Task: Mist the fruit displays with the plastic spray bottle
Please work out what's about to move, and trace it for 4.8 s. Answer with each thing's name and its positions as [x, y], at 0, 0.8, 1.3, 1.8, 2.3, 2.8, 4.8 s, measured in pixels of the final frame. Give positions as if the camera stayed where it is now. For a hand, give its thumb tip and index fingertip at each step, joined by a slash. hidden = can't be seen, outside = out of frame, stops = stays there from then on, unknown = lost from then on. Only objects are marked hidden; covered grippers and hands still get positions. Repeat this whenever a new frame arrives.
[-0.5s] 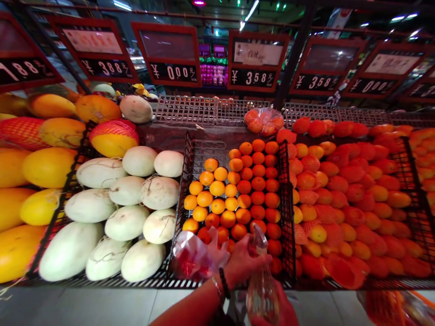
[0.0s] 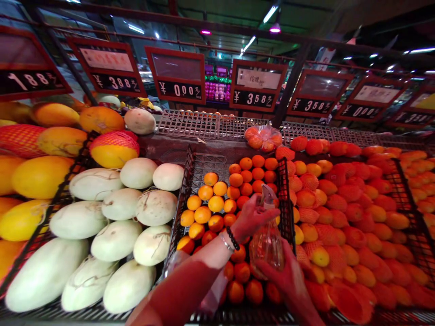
clear plastic spray bottle: [267, 237] [273, 246] [280, 311] outside outside outside outside
left hand: [282, 213]/[271, 204] [287, 228]/[277, 225] [293, 288]/[282, 278] outside outside outside/[378, 324] unknown
right hand: [258, 258]/[266, 237] [262, 265]/[273, 249] outside/[274, 305] outside outside outside outside

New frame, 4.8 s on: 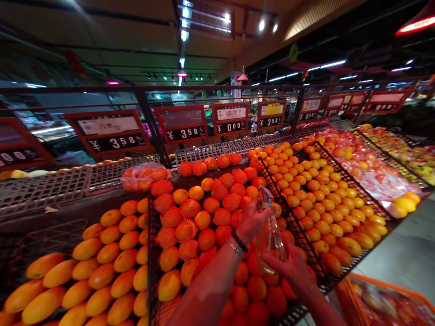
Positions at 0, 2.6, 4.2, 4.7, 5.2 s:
clear plastic spray bottle: [269, 235] [221, 227] [214, 319] [238, 313] [244, 257]
right hand: [264, 253]/[267, 235] [215, 245]/[221, 227] unknown

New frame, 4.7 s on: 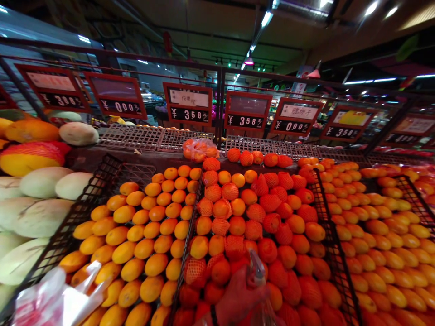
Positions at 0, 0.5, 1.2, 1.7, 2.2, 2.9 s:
clear plastic spray bottle: [261, 302] [289, 258] [303, 259] [318, 302] outside outside
left hand: [270, 291]/[261, 282] [313, 236]/[297, 219] [327, 234]/[310, 233] [336, 286]/[320, 280] [372, 323]/[355, 314] outside

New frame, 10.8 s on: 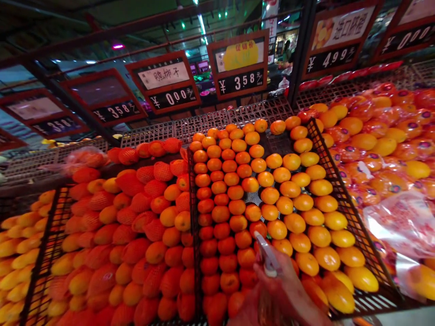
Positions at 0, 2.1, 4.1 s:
clear plastic spray bottle: [269, 290] [250, 282] [256, 212]
right hand: [256, 264]/[258, 261] [228, 253]/[230, 247] [243, 190]/[245, 185]

